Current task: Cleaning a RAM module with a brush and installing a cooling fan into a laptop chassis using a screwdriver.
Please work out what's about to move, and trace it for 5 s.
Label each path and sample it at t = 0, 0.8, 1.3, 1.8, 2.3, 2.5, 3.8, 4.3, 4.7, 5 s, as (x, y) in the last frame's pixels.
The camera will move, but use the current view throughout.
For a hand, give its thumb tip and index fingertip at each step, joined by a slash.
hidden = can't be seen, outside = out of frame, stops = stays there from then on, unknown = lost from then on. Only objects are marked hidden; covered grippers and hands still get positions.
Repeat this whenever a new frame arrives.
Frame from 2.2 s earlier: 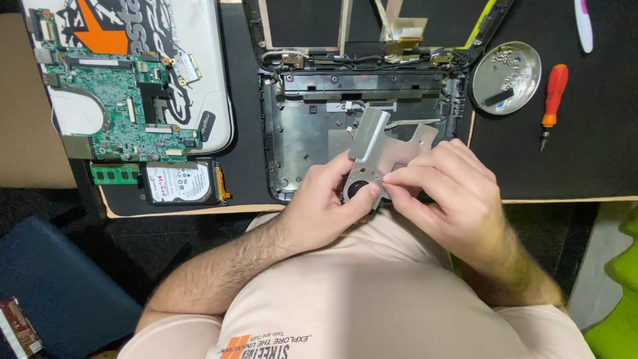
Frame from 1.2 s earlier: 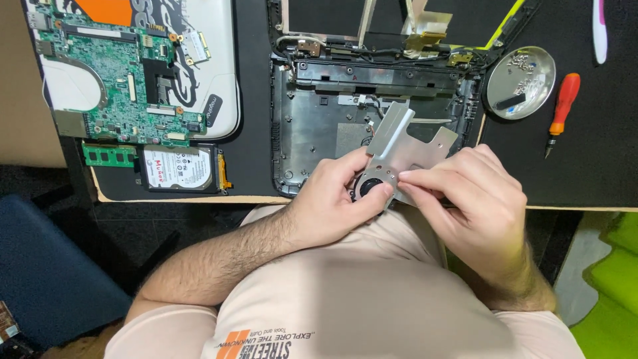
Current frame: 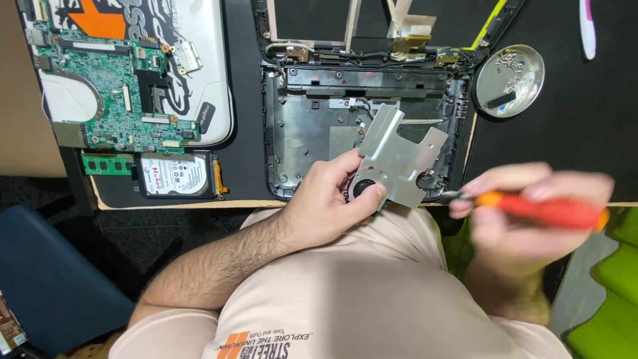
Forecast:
red and orange screwdriver: (523, 206) (426, 244) (412, 252) (408, 277) (382, 264) (370, 257) (371, 247) (485, 193) (470, 181) (455, 172)
right hand: (484, 196)/(541, 196) (397, 221)/(424, 226) (388, 221)/(399, 227) (419, 327)/(398, 251) (366, 296)/(369, 248) (353, 305)/(357, 247) (354, 294)/(356, 241) (565, 216)/(499, 176) (461, 175)/(485, 171) (450, 171)/(490, 152)

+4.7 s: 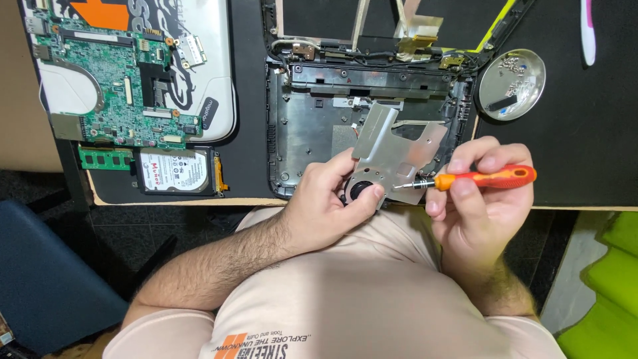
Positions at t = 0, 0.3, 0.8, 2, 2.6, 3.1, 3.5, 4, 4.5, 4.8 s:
red and orange screwdriver: (471, 181) (455, 172) (451, 169) (456, 190) (435, 215) (422, 214) (424, 211) (423, 210) (423, 205) (424, 205)
right hand: (461, 175)/(484, 171) (449, 171)/(488, 153) (445, 168)/(480, 152) (441, 182)/(492, 182) (401, 198)/(431, 202) (411, 200)/(476, 255) (416, 195)/(479, 251) (402, 188)/(467, 253) (406, 190)/(477, 237) (416, 197)/(469, 240)

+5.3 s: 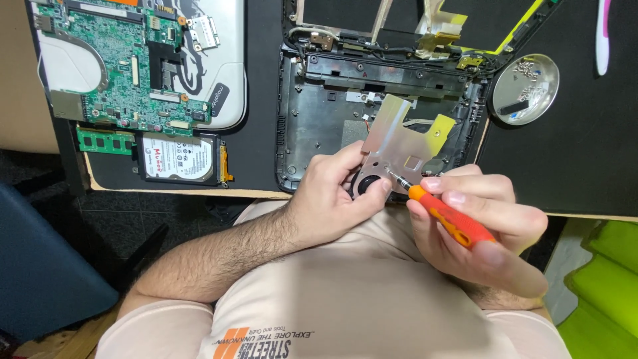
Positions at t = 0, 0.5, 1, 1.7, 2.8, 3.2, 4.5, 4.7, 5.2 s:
cooling fan with metal heatsink plate: (400, 149) (397, 146) (399, 149) (399, 150) (411, 159) (414, 157) (375, 157) (374, 156) (375, 152)
red and orange screwdriver: (442, 211) (438, 215) (439, 214) (441, 217) (571, 211) (549, 149) (542, 157) stops
left hand: (383, 183)/(387, 174) (381, 179)/(386, 169) (383, 185)/(379, 179) (383, 184)/(371, 182) (392, 191)/(393, 180) (390, 191)/(364, 189) (347, 178)/(344, 154) (349, 168)/(344, 156) (348, 151)/(352, 144)
right hand: (416, 186)/(493, 245) (416, 196)/(490, 255) (415, 198)/(471, 232) (414, 204)/(438, 194) (555, 201)/(590, 200) (543, 165)/(572, 125) (373, 199)/(392, 145) (372, 200)/(389, 145) (379, 191)/(406, 157)

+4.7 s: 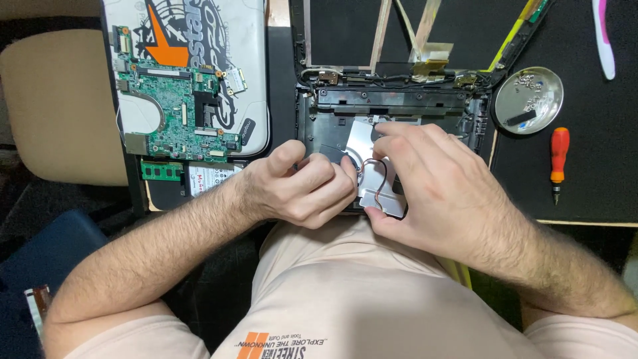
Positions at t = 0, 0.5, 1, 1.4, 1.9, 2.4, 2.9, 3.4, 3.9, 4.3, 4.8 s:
cooling fan with metal heatsink plate: (369, 166) (370, 162) (361, 157) (334, 154) (332, 153) (330, 152) (330, 152) (326, 150) (331, 148) (351, 147) (356, 148)
left hand: (344, 175)/(342, 167) (343, 161)/(348, 157) (288, 188)/(285, 186) (289, 181)/(283, 183) (291, 174)/(288, 176) (293, 174)/(289, 175) (297, 166)/(292, 166) (307, 160)/(304, 151) (309, 162)/(304, 153) (361, 176)/(352, 144) (339, 173)/(354, 148)
right hand: (374, 208)/(382, 156) (380, 199)/(399, 165) (374, 185)/(377, 150) (353, 180)/(347, 147) (349, 176)/(347, 144) (347, 176)/(348, 144) (344, 177)/(347, 146) (340, 175)/(338, 142) (385, 167)/(394, 148) (374, 172)/(375, 160) (370, 176)/(377, 173)

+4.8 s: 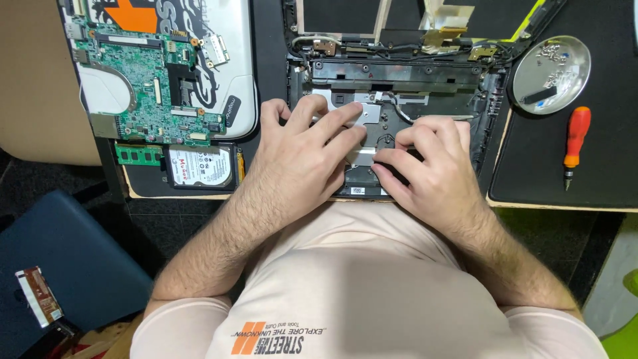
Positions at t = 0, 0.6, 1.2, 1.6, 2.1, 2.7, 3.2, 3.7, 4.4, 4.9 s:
red and orange screwdriver: (574, 144) (574, 144) (574, 144) (574, 144) (574, 144) (584, 139) (543, 146) (529, 147) (591, 138) (586, 126)
round metal dish of screws: (550, 75) (550, 75) (550, 75) (550, 75) (550, 75) (550, 75) (550, 77) (537, 89) (535, 113) (535, 113)
left hand: (339, 158)/(357, 131) (349, 144)/(344, 150) (349, 144)/(351, 142) (347, 170)/(351, 109) (348, 161)/(360, 118) (369, 149)/(374, 120) stops
right hand: (373, 160)/(381, 158) (380, 165)/(386, 164) (371, 166)/(377, 139) (366, 168)/(376, 136) (431, 154)/(453, 149) (568, 140)/(605, 128) (533, 125)/(544, 113) (533, 132)/(533, 129) (592, 128)/(605, 117) (579, 117)/(593, 114)

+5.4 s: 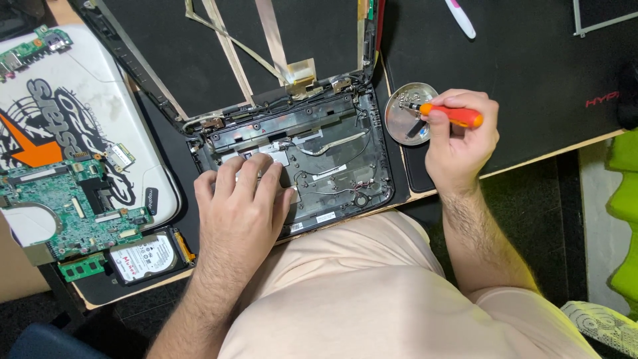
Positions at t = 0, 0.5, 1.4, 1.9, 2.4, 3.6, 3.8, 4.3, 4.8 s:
cooling fan with metal heatsink plate: (281, 169) (283, 169) (249, 176) (249, 176) (249, 176) (268, 176) (277, 173) (275, 163) (275, 162)
red and orange screwdriver: (446, 114) (461, 109) (471, 104) (469, 111) (409, 169) (324, 180) (291, 159) (277, 151) (279, 152)
left hand: (287, 188)/(277, 166) (289, 188)/(278, 166) (405, 121)/(407, 117) (408, 128)/(403, 124) (317, 193)/(320, 190) (251, 196)/(242, 192) (264, 203)/(255, 194) (283, 189)/(271, 172) (285, 192)/(273, 172)
right hand: (437, 108)/(449, 102) (456, 98)/(469, 97) (491, 94)/(483, 89) (487, 103)/(481, 95) (412, 172)/(430, 144) (333, 178)/(360, 161) (298, 157)/(310, 132) (285, 149)/(294, 116) (287, 152)/(294, 121)

